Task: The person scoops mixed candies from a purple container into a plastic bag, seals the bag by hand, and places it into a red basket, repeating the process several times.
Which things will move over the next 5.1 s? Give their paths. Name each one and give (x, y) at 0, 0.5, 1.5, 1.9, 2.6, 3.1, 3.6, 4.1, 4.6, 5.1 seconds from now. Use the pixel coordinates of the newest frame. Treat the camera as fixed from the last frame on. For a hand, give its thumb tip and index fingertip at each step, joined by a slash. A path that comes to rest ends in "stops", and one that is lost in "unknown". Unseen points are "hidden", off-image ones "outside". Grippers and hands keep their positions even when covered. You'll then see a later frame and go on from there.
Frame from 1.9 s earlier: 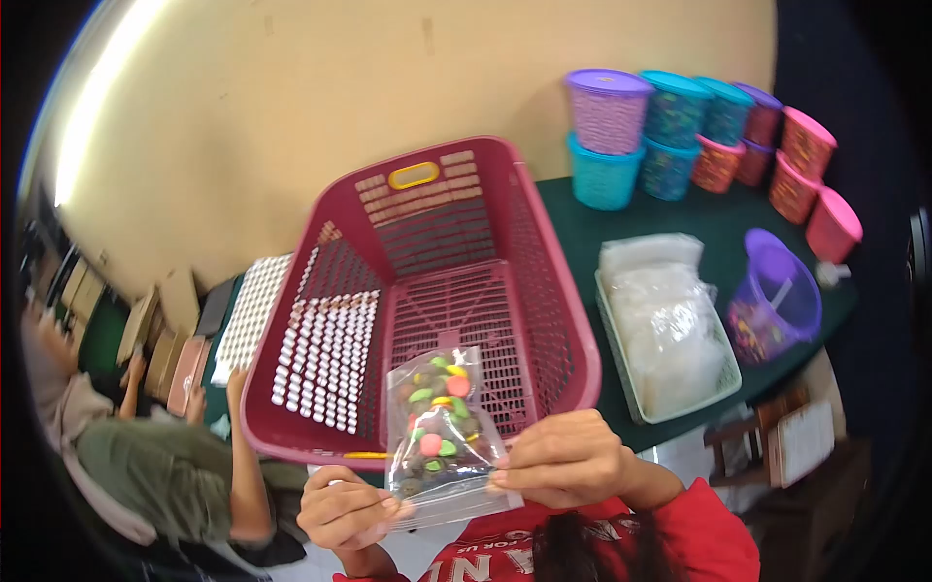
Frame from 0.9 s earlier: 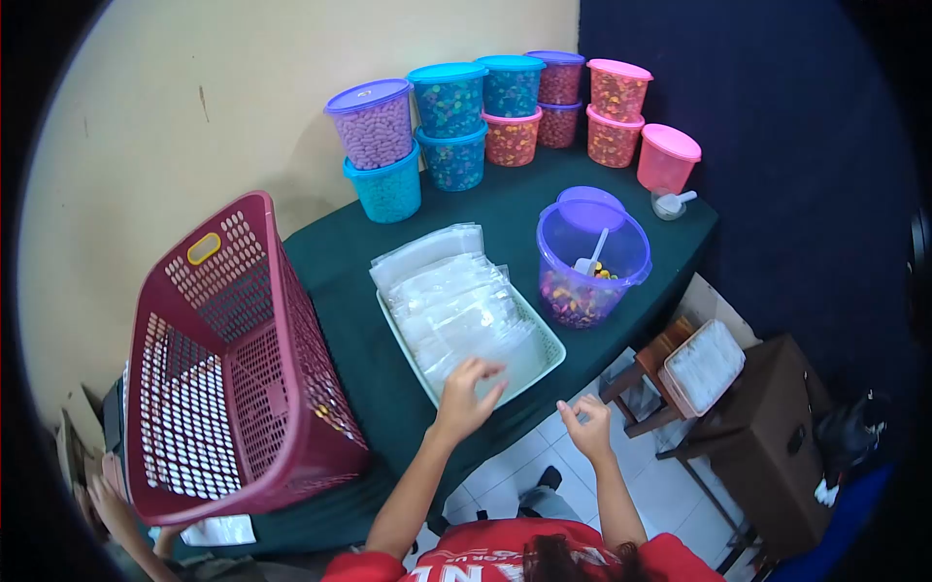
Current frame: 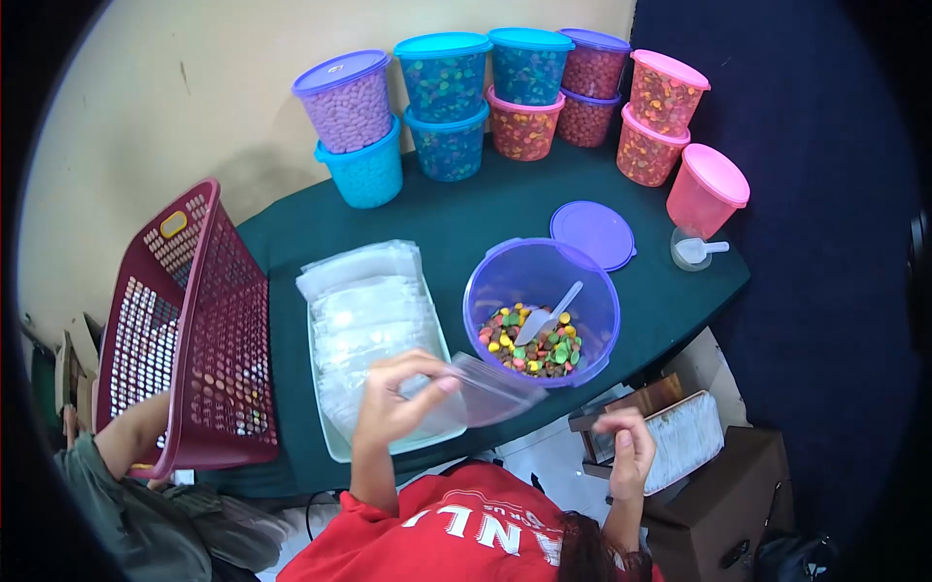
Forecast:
clear plastic zip bag: (488, 390) (532, 335) (559, 327) (557, 295) (528, 325) (541, 338) (550, 316) (557, 301) (546, 314) (537, 321)
left hand: (452, 382)/(452, 374) (574, 378)/(560, 277) (608, 327)/(572, 270) (491, 344)/(473, 328) (450, 356)/(434, 338) (466, 351)/(449, 331) (479, 338)/(472, 331) (483, 353)/(477, 348) (479, 381)/(466, 372) (422, 382)/(394, 374)
right hand: (607, 433)/(606, 428) (573, 343)/(572, 340) (609, 313)/(598, 310) (626, 288)/(615, 288) (606, 338)/(593, 335) (613, 352)/(606, 349) (613, 311)/(604, 314) (621, 279)/(618, 288) (622, 294)/(616, 300) (608, 320)/(608, 317)

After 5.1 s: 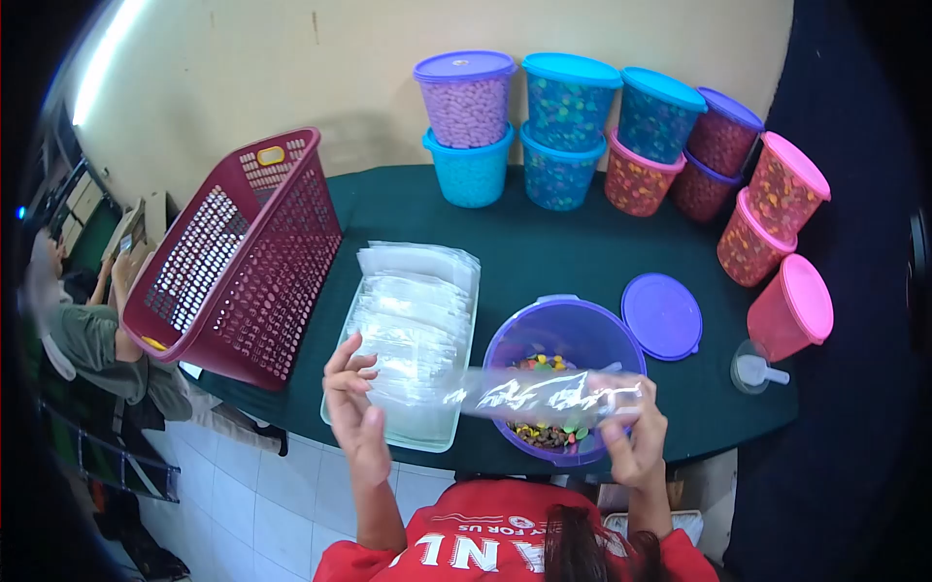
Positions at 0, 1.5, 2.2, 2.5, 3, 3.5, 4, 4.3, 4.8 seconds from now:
clear plastic zip bag: (536, 394) (478, 411) (407, 363) (501, 351) (565, 374) (552, 372) (551, 364) (451, 371) (484, 424)
translucent plastic scoop: hidden (536, 386) (565, 389) (627, 361) (599, 344) (585, 326) (631, 335) (571, 366) (537, 368)
left hand: (388, 404)/(371, 384) (470, 452)/(490, 379) (388, 409)/(332, 296) (509, 416)/(437, 321) (581, 399)/(551, 334) (574, 400)/(546, 338) (561, 395)/(542, 321) (379, 343)/(392, 297) (483, 471)/(494, 392)
right hand: (605, 426)/(608, 423) (564, 389)/(557, 385) (585, 362)/(572, 368) (651, 330)/(636, 335) (624, 335)/(638, 323) (600, 362)/(601, 349) (669, 332)/(665, 320) (600, 367)/(589, 341) (552, 373)/(547, 367)

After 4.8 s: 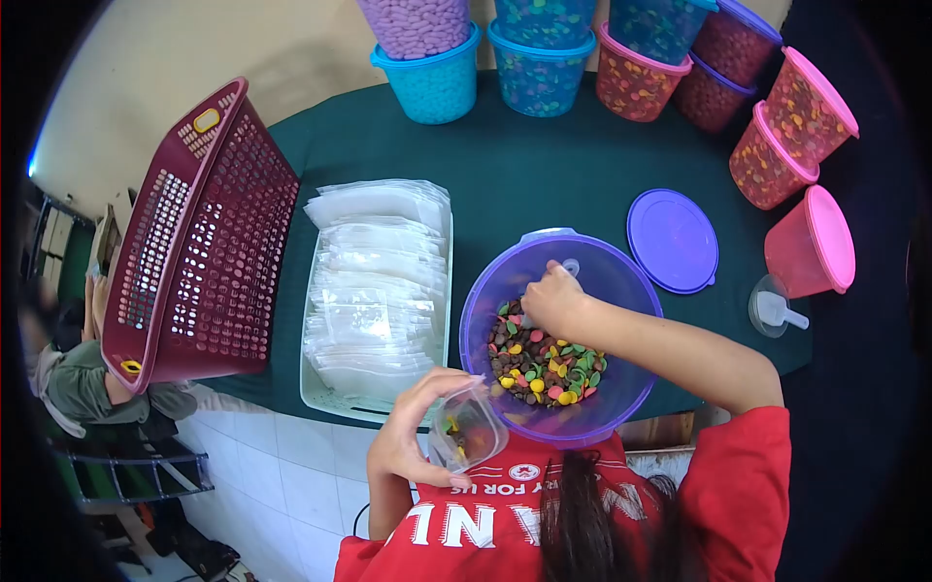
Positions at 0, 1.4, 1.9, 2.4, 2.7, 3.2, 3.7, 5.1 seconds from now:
clear plastic zip bag: (466, 426) (412, 448) (457, 362) (586, 326) (553, 322) (348, 397) (423, 383) (571, 323)
translucent plastic scoop: (533, 316) (555, 361) (619, 332) (615, 268) (559, 272) (552, 328) (539, 357) (629, 270)
left hand: (470, 483)/(474, 383) (437, 530)/(412, 384) (428, 437)/(372, 254) (602, 368)/(559, 271) (572, 346)/(534, 265) (239, 433)/(311, 297) (336, 343)/(441, 316) (591, 361)/(554, 281)
right hand: (551, 325)/(545, 316) (579, 353)/(572, 351) (667, 319)/(638, 310) (664, 258)/(682, 243) (641, 318)/(641, 284) (575, 336)/(573, 326) (555, 354)/(556, 347) (684, 254)/(686, 246)

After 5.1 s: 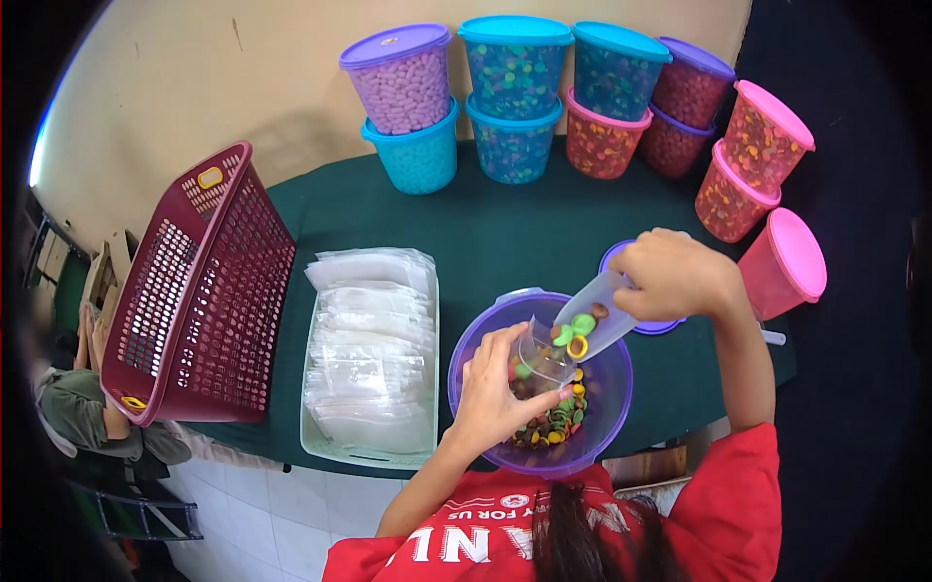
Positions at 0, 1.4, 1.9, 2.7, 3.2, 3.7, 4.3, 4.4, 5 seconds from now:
clear plastic zip bag: (542, 364) (613, 565) outside outside (250, 518) (181, 462) (116, 355) (128, 376) (153, 388)
translucent plastic scoop: (594, 316) (513, 387) stops
left hand: (562, 394)/(525, 329) outside outside outside (220, 514)/(211, 507) (145, 450)/(135, 441) (95, 358)/(92, 354) (106, 375)/(101, 371) (134, 446)/(130, 432)
right hand: (631, 295)/(635, 288) (682, 553)/(659, 545) outside (290, 580)/(286, 575) (223, 508)/(218, 502) (153, 442)/(142, 438) (96, 344)/(95, 341) (113, 359)/(109, 356) (192, 416)/(171, 391)

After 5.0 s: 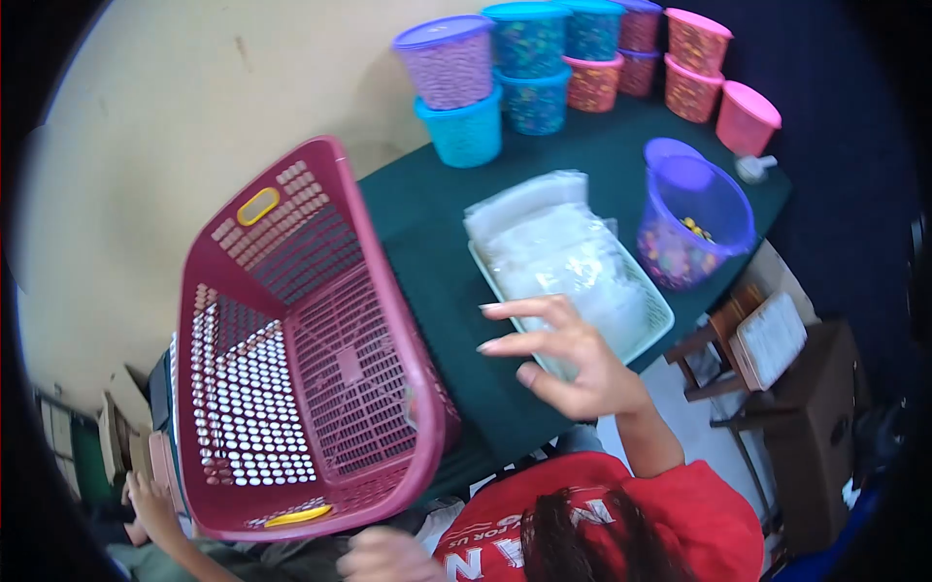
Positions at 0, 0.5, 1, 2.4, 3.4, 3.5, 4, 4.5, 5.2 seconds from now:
clear plastic zip bag: hidden (613, 319) (635, 297) (760, 230) (761, 160) (757, 151) (726, 165) (716, 129) (697, 152)
translucent plastic scoop: (677, 233) (677, 233) (677, 233) (677, 233) (701, 197) (723, 161) (750, 146) (728, 135) (694, 175)
left hand: (439, 542)/(412, 526) (592, 351)/(589, 340) (641, 322)/(602, 300) (763, 244)/(748, 210) (814, 190)/(712, 165) (786, 191)/(737, 134) (740, 184)/(721, 138) (755, 160)/(740, 125) (731, 148)/(691, 145)
right hand: (534, 374)/(494, 353) (655, 309)/(646, 281) (670, 294)/(666, 287) (759, 223)/(765, 223) (713, 190)/(702, 189) (733, 158)/(725, 153) (759, 139)/(761, 137) (759, 144)/(759, 141) (742, 185)/(736, 192)

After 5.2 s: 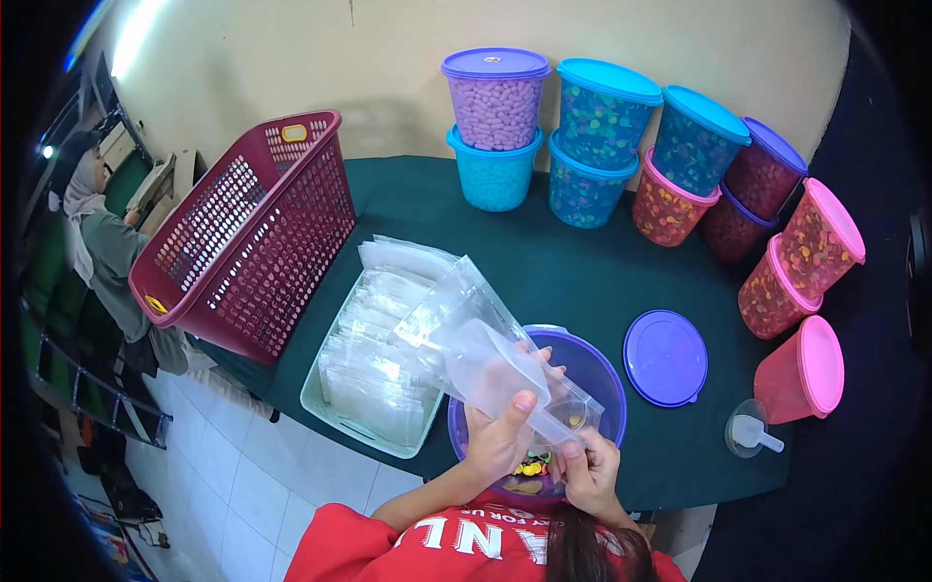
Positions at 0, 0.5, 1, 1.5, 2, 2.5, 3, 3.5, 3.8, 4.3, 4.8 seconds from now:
clear plastic zip bag: (492, 354) (536, 370) (533, 395) (522, 374) (530, 405) (497, 449) (373, 438) (450, 500) (453, 498) (457, 493) (459, 493)
translucent plastic scoop: (499, 375) (532, 381) (519, 401) (539, 395) (544, 414) (531, 462) (572, 405) (530, 381) (523, 379) (545, 451) (501, 383)
left hand: (524, 395)/(517, 342) (353, 386)/(449, 327) (460, 339)/(450, 369) (426, 322)/(442, 351) (438, 341)/(454, 378) (547, 496)/(542, 416) (404, 475)/(372, 408) (456, 535)/(462, 463) (457, 538)/(463, 461) (464, 535)/(464, 458) (468, 538)/(464, 460)
right hand: (561, 449)/(552, 447) (617, 416)/(603, 425) (601, 439)/(595, 440) (625, 433)/(617, 437) (632, 437)/(624, 443) (613, 457)/(611, 476) (667, 418)/(676, 441) (544, 400)/(544, 389) (551, 398)/(556, 392) (575, 461)/(575, 460) (528, 385)/(529, 375)

